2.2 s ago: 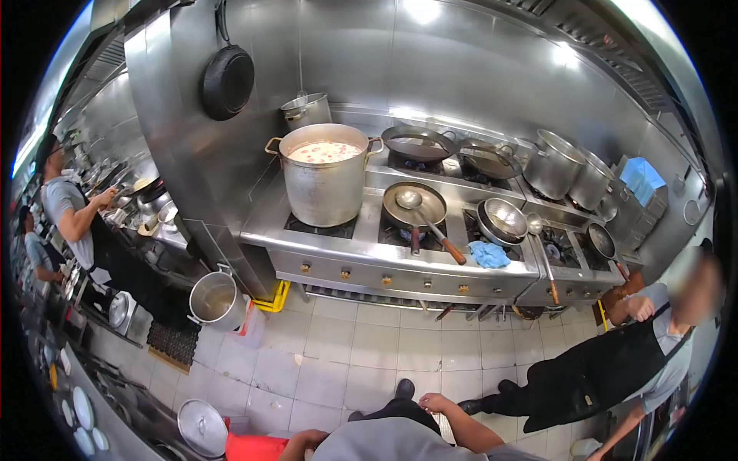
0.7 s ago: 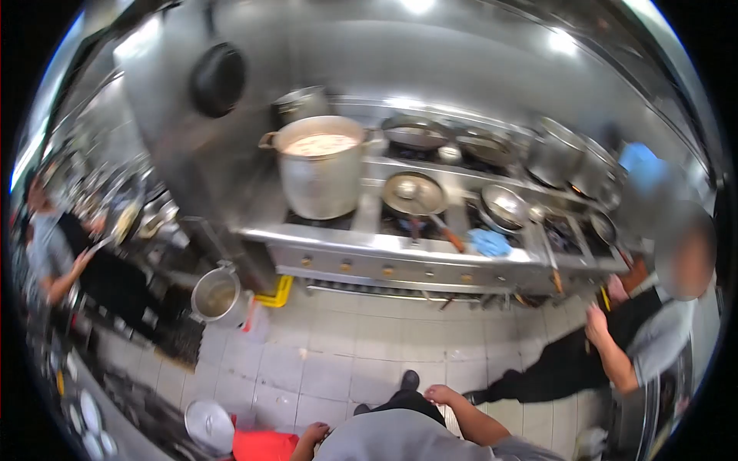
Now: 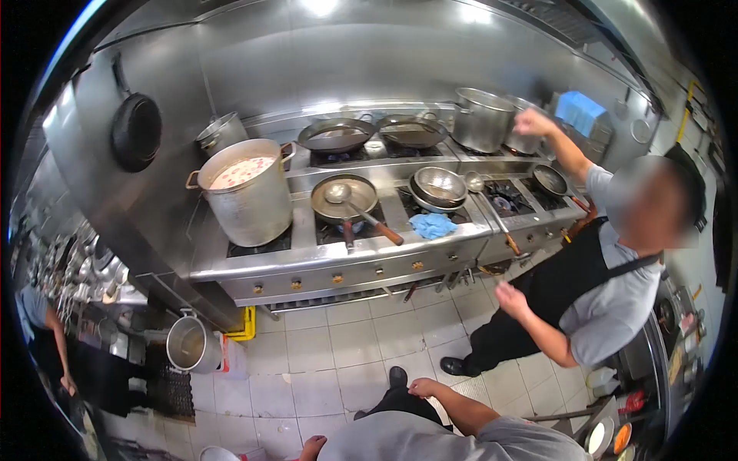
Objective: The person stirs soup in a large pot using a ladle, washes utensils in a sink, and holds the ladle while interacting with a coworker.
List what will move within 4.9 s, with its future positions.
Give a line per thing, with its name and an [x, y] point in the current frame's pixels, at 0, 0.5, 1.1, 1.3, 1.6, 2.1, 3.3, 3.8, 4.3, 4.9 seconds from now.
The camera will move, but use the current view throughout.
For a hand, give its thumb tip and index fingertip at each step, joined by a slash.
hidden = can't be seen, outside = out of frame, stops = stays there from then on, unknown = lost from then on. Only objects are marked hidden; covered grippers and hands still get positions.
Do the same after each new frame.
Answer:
left hand: [325, 436]/[323, 435] [327, 440]/[326, 439] [328, 440]/[327, 439] [327, 440]/[327, 440] [325, 438]/[326, 439] [324, 442]/[324, 442] [339, 436]/[344, 432] [355, 419]/[361, 414] [361, 418]/[364, 414] [361, 412]/[364, 409]
right hand: [408, 391]/[411, 391] [407, 391]/[410, 391] [410, 392]/[411, 391] [409, 392]/[411, 391] [408, 392]/[409, 393] [398, 390]/[399, 390] [410, 391]/[412, 390] [403, 388]/[405, 388] [382, 373]/[381, 370] [318, 340]/[311, 330]

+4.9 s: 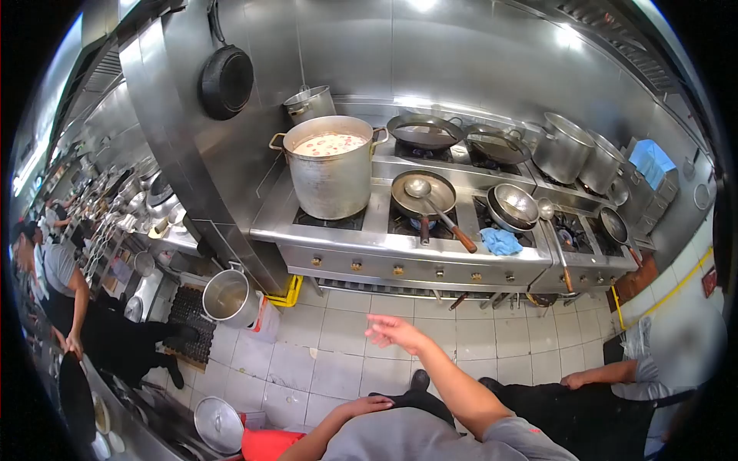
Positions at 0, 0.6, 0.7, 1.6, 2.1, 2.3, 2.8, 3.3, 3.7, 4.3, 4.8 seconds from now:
left hand: [389, 404]/[391, 403] [340, 420]/[339, 420] [338, 418]/[337, 419] [348, 398]/[344, 394] [351, 374]/[350, 373] [326, 369]/[325, 372] [329, 371]/[328, 372] [348, 381]/[348, 381] [354, 385]/[350, 386] [370, 390]/[367, 389] [365, 372]/[362, 374]
right hand: [377, 325]/[370, 314] [462, 403]/[464, 405] [455, 404]/[457, 402] [452, 379]/[453, 378] [442, 410]/[442, 414] [412, 421]/[412, 422] [401, 428]/[404, 428] [428, 438]/[430, 437] [428, 454]/[428, 454] outside [409, 457]/[410, 457]

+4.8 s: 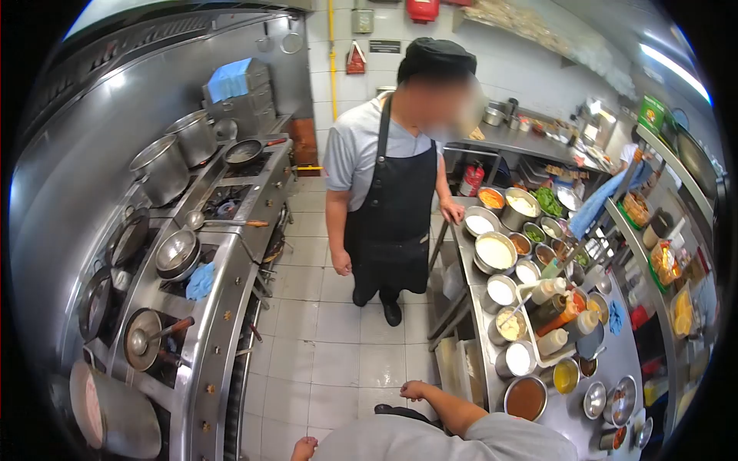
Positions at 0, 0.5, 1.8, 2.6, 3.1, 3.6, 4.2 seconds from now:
left hand: [309, 435]/[313, 437] [316, 460]/[317, 459] [311, 450]/[314, 451] outside/[296, 451] outside outside outside/[282, 450]
right hand: [400, 395]/[402, 392] [366, 379]/[366, 379] [358, 407]/[359, 403] [352, 404]/[353, 402] [383, 388]/[386, 387] [371, 390]/[374, 389] [368, 392]/[370, 391]

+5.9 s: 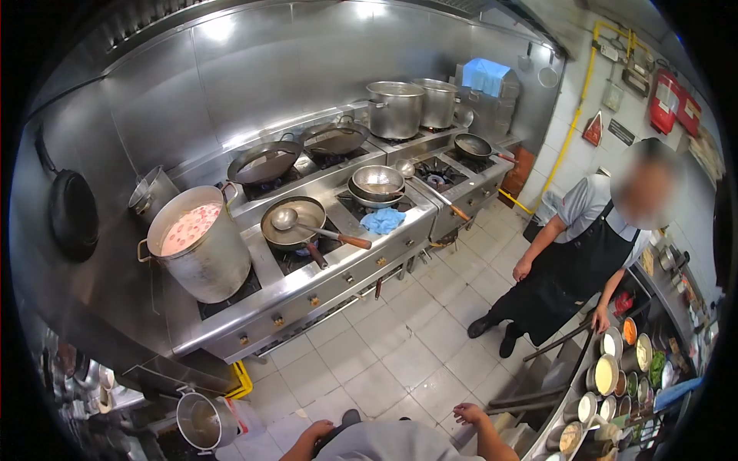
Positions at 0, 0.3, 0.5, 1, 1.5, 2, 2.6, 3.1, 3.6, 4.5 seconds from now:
left hand: [335, 425]/[334, 423] [303, 384]/[295, 373] [343, 339]/[339, 327] [347, 428]/[348, 428] [348, 410]/[346, 410] [362, 401]/[360, 400] [369, 421]/[364, 422] [347, 432]/[346, 430] [354, 391]/[353, 391] [412, 206]/[411, 210]
right hand: [454, 409]/[454, 409] [513, 356]/[527, 346] [497, 308]/[505, 293] [437, 430]/[437, 432] [451, 407]/[451, 405] [464, 427]/[464, 428] [440, 414]/[439, 414] [463, 414]/[467, 414] [456, 391]/[454, 393] [454, 220]/[451, 225]

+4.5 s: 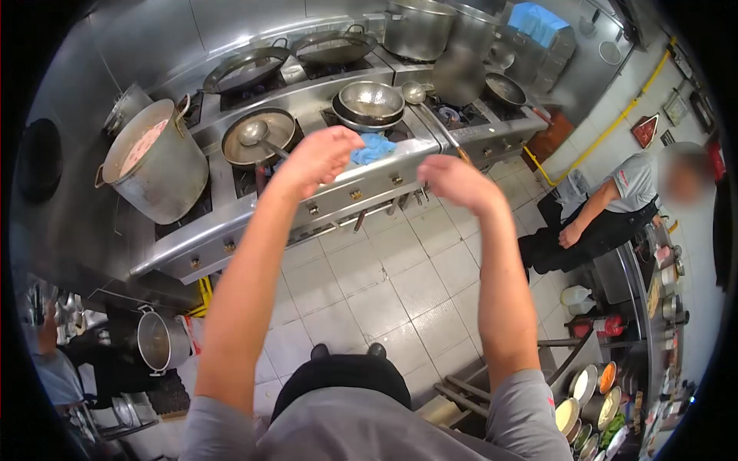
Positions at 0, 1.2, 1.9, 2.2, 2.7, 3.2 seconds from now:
left hand: [359, 141]/[359, 146] [298, 371]/[294, 372] [274, 372]/[272, 372] [236, 444]/[219, 428] [304, 378]/[310, 374] [280, 344]/[281, 342]
right hand: [427, 175]/[422, 182] [354, 359]/[355, 353] [376, 369]/[379, 362] [290, 372]/[295, 343] [360, 381]/[362, 372] [393, 355]/[396, 355]

